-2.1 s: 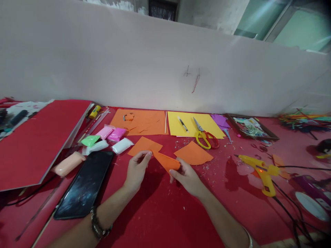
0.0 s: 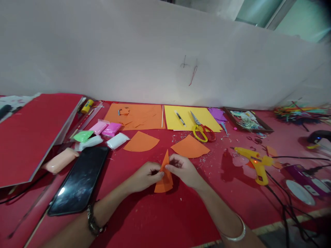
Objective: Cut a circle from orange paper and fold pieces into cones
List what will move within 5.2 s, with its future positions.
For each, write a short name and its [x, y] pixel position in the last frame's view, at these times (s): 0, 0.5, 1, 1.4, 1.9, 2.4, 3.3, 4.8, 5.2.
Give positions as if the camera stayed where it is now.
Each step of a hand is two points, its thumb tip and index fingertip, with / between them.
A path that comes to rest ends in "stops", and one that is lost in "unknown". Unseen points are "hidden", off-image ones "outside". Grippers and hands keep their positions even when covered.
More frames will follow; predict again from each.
orange paper cone: [164, 176] [167, 179] [167, 176] [166, 178] [166, 178] [166, 179] [166, 177] [158, 165] [158, 169]
left hand: [165, 173]/[155, 180] [166, 175]/[158, 182] [161, 160]/[159, 161] [159, 158]/[158, 159] [158, 157]/[156, 158] [157, 157]/[155, 159] [164, 162]/[161, 167] [157, 157]/[156, 159] [163, 164]/[163, 169]
right hand: [165, 166]/[167, 167] [167, 165]/[167, 162] [165, 167]/[168, 172] [165, 168]/[168, 174] [165, 168]/[170, 175] [165, 170]/[170, 176] [165, 165]/[168, 174] [164, 166]/[163, 176] [163, 169]/[165, 178]

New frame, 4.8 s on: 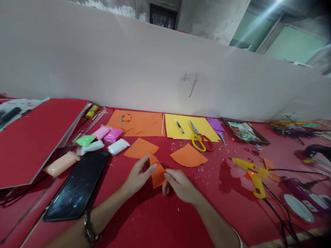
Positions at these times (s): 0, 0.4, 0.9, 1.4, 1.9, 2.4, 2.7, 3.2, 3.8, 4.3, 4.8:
orange paper cone: [157, 173] [157, 177] [160, 190] [161, 190] [161, 190] [167, 195] [166, 197] [167, 199] [167, 201] [166, 201] [165, 194]
left hand: [156, 164]/[155, 166] [162, 172]/[162, 177] [169, 187]/[159, 194] [166, 177]/[160, 191] [163, 172]/[155, 184] [164, 172]/[162, 175] [163, 172]/[161, 176] [163, 171]/[161, 175] [161, 167]/[159, 175] [160, 167]/[158, 175] [156, 162]/[154, 171]
right hand: [163, 173]/[162, 184] [162, 176]/[163, 186] [163, 177]/[164, 177] [167, 168]/[168, 174] [166, 171]/[166, 175] [166, 175]/[166, 179] [165, 176]/[166, 180] [165, 178]/[166, 183] [165, 179]/[166, 183] [164, 178]/[164, 183] [162, 181]/[167, 187]

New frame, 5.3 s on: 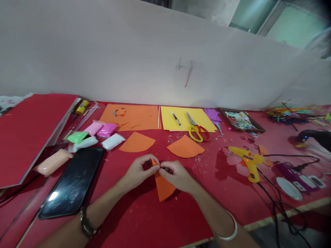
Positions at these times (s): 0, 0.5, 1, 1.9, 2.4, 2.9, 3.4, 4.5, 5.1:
orange paper cone: [163, 185] [164, 183] [164, 183] [166, 182] [165, 180] [165, 180] [165, 180] [168, 180] [167, 179]
left hand: [159, 165]/[159, 166] [158, 162]/[156, 162] [150, 154]/[156, 160] [146, 151]/[146, 160] [148, 151]/[143, 160] [147, 149]/[148, 157] [143, 147]/[149, 154] [157, 160]/[157, 160] [154, 154]/[154, 159]

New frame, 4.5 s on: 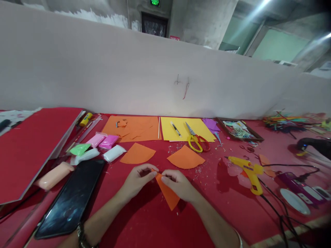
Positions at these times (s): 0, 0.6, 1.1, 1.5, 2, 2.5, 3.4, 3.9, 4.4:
orange paper cone: [169, 192] [168, 191] [169, 191] [169, 190] [168, 189] [168, 195] [155, 184] [152, 172] [139, 143]
left hand: [158, 172]/[158, 172] [155, 166]/[155, 171] [148, 162]/[150, 163] [147, 160]/[142, 168] [142, 158]/[144, 171] [158, 174]/[153, 181] [152, 190]/[145, 201] [149, 183]/[145, 195] [146, 146]/[142, 153]
right hand: [160, 177]/[162, 184] [161, 177]/[165, 185] [162, 177]/[163, 183] [161, 176]/[164, 182] [162, 175]/[162, 182] [160, 184]/[160, 186] [176, 154]/[176, 157] [193, 139]/[196, 139] unknown

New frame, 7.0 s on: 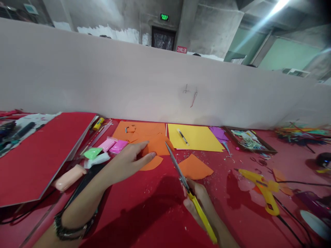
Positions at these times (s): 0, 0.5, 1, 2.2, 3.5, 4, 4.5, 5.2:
orange paper cone: [157, 145] [162, 156] [157, 163] [158, 164] [140, 155] [142, 169] [158, 186] [165, 195]
scissors with yellow and red handles: [187, 189] hidden hidden [184, 196] [184, 187] [185, 183] [181, 185] [184, 187]
left hand: [154, 153]/[141, 159] [160, 162]/[151, 165] [163, 162]/[162, 164] [167, 164]/[166, 170] [145, 160]/[150, 140] [150, 181]/[154, 150] [167, 196]/[166, 180] [177, 207]/[181, 180]

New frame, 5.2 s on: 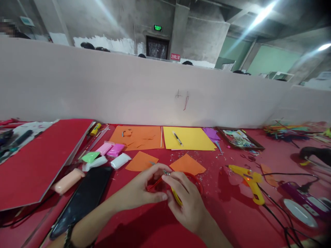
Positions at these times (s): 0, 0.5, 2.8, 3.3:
orange paper cone: [158, 186] [157, 194] [136, 188] [123, 179]
scissors with yellow and red handles: [175, 179] [175, 179] [175, 181] [180, 165]
left hand: [168, 195]/[172, 173] [167, 209]/[173, 178] [128, 196]/[125, 199] [120, 185]/[113, 188]
right hand: [171, 193]/[163, 177] [166, 206]/[161, 203] [187, 192]/[182, 177] [192, 178]/[188, 167]

